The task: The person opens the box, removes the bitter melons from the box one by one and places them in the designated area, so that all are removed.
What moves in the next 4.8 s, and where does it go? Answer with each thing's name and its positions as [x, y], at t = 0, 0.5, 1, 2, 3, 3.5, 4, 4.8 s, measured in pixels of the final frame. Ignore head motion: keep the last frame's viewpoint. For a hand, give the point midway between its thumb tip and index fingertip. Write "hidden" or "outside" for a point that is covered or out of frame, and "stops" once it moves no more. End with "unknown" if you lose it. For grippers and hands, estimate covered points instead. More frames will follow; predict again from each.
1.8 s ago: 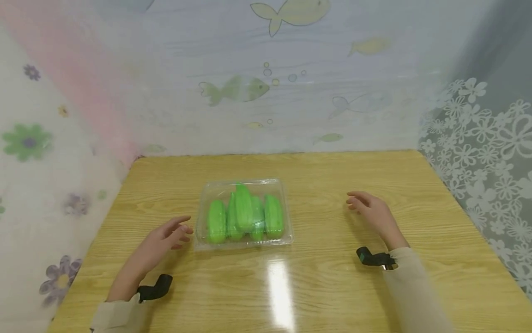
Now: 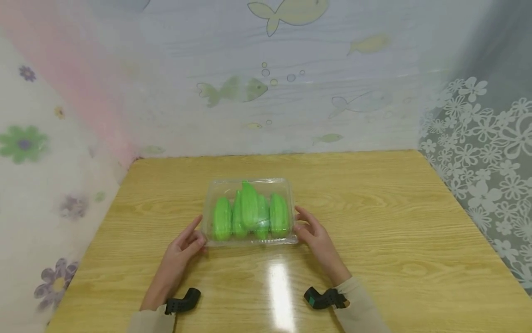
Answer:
clear plastic clamshell box: [250, 213] [249, 212] [248, 213] [242, 208] stops
green bitter melon: [249, 207] [248, 206] [247, 206] [242, 202] stops
right hand: [293, 215] [291, 219] [285, 225] [285, 218] [280, 210] [278, 212] [277, 215] [280, 219]

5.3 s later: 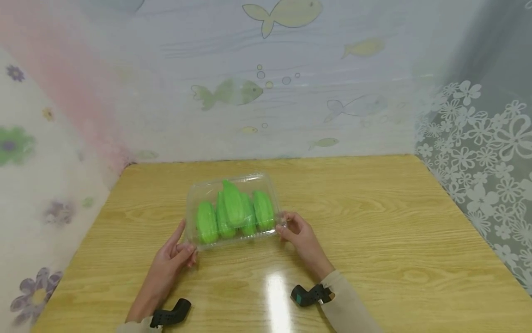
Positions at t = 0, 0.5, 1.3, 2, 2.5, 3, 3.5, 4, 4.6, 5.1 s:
right hand: [277, 226] [280, 233] [281, 234] [276, 233] [275, 229] [272, 224] [273, 222] [277, 216] [278, 204] [276, 200]

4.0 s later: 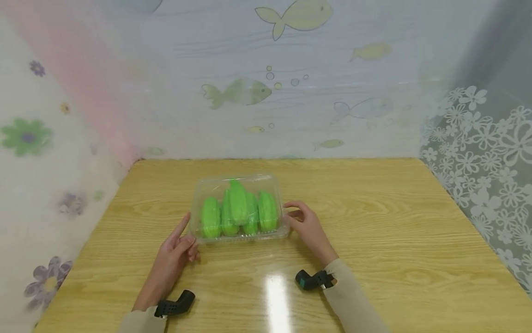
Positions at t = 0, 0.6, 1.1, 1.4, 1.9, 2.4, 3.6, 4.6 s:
right hand: [280, 210] [282, 198] [280, 195] [277, 192] [274, 196] [275, 198] [274, 201] [277, 206]

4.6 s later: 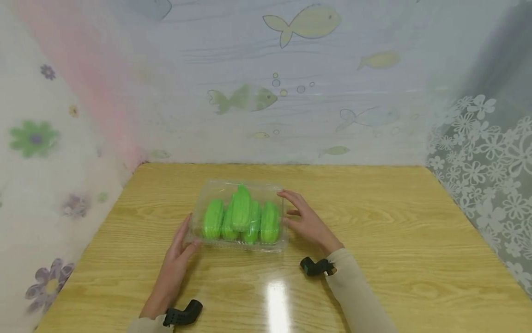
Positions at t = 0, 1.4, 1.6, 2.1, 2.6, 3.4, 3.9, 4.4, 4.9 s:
green bitter melon: [241, 209] [241, 202] [241, 203] [243, 204] [247, 207] [236, 196] [236, 202] stops
left hand: [193, 226] [191, 224] [191, 223] [190, 224] [190, 227] [191, 215] [194, 211] [194, 212] [191, 215]
right hand: [277, 206] [277, 203] [277, 202] [278, 201] [278, 201] [276, 193] [278, 190] [277, 195] [280, 195]

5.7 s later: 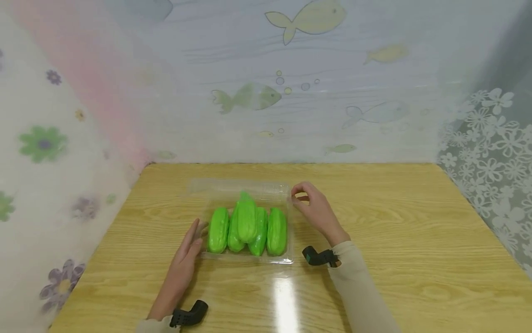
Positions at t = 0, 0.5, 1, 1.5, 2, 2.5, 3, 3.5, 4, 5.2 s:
clear plastic clamshell box: [246, 224] [245, 218] [244, 215] stops
right hand: [288, 197] [288, 193] [286, 186] [285, 182] [284, 180] [285, 181] [284, 182] [284, 184] stops

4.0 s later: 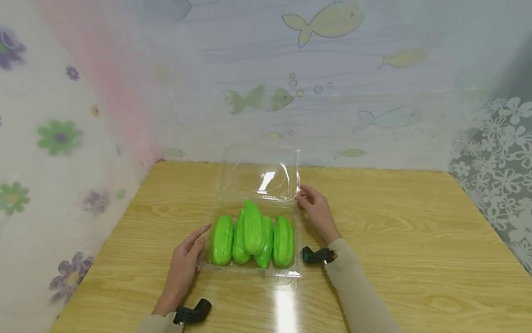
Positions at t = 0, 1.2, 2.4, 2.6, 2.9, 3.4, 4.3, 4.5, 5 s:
right hand: [294, 190] [294, 191] [295, 192] [296, 192] [298, 192] [305, 188] [292, 195] [290, 197] [277, 203]

